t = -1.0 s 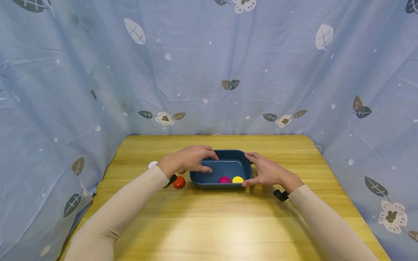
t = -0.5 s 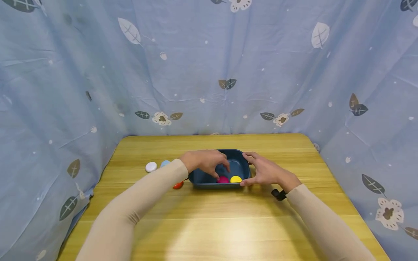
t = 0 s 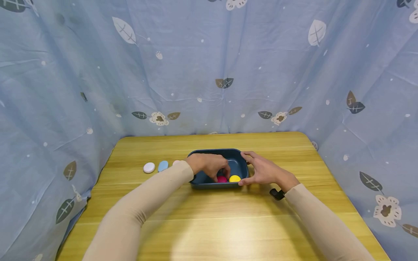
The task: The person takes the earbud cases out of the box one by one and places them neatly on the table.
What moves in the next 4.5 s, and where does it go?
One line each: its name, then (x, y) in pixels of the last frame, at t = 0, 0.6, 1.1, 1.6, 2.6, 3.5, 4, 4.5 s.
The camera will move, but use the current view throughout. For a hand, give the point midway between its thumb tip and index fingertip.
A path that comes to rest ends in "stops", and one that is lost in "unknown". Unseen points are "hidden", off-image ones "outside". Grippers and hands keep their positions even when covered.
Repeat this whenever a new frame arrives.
round magenta earbud case: (222, 180) (221, 172) (200, 164) (163, 171) (144, 181) stops
left hand: (221, 182) (220, 174) (199, 167) (163, 174) (144, 183) (164, 167) (201, 164) (226, 168)

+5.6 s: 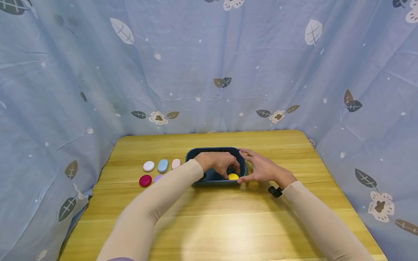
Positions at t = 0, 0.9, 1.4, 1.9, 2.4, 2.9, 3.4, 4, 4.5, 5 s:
round yellow earbud case: (233, 177) (233, 177) (232, 176) (228, 170) (222, 168) (213, 170) (196, 170) (179, 179) (173, 195) (171, 198)
left hand: (233, 178) (232, 179) (230, 178) (227, 171) (220, 170) (211, 172) (194, 173) (176, 181) (171, 197) (169, 199)

